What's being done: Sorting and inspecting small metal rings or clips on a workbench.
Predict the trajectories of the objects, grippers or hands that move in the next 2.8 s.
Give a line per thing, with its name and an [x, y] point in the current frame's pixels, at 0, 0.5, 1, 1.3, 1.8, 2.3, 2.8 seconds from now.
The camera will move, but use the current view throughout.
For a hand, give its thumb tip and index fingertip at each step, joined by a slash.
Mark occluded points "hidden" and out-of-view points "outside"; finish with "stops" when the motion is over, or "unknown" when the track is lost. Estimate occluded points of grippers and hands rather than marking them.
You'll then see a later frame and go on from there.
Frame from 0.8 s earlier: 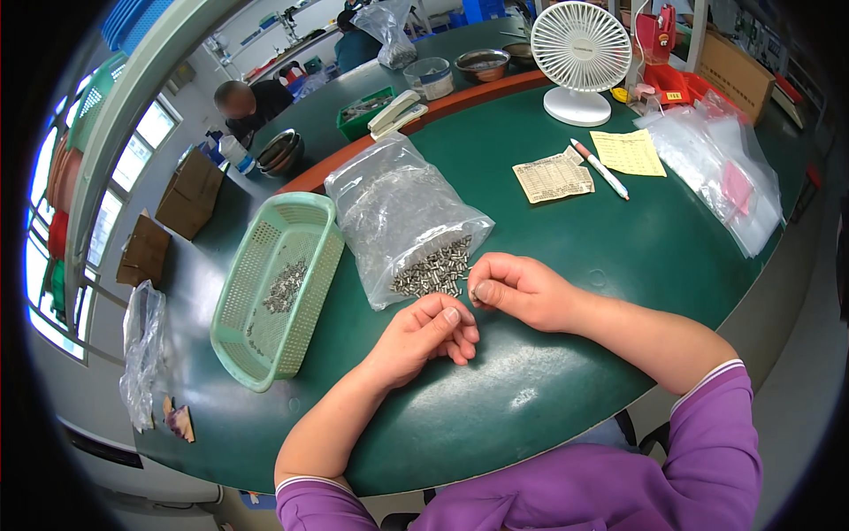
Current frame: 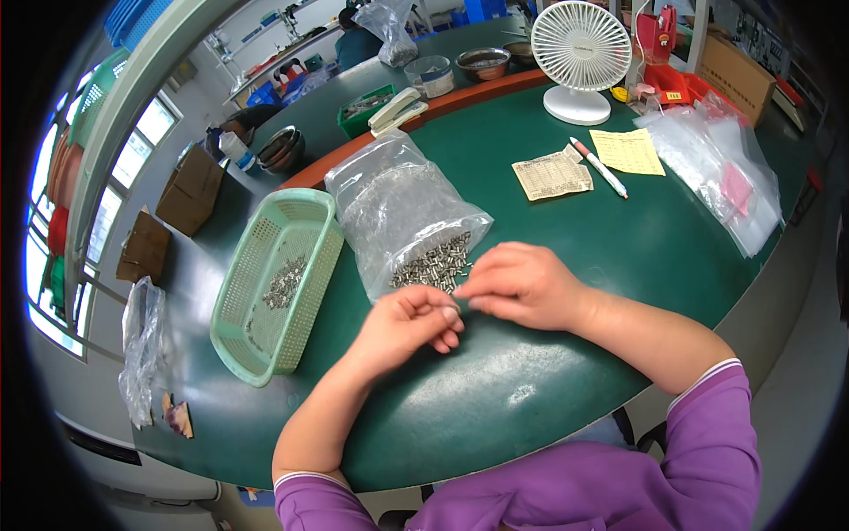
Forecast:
small metal ring: hidden hidden [479, 279] [478, 277] [470, 289] [462, 303] [464, 320]
left hand: [445, 307]/[447, 305] [291, 255]/[277, 235] [455, 329]/[460, 306] [462, 337]/[471, 315] [464, 337]/[470, 316] [457, 317]/[464, 320] [458, 319]/[468, 322]
right hand: [477, 299]/[468, 289] [486, 270]/[474, 261] [490, 277]/[486, 271] [490, 279]/[486, 271] [491, 290]/[492, 283] [466, 302]/[463, 298] [471, 320]/[467, 309]

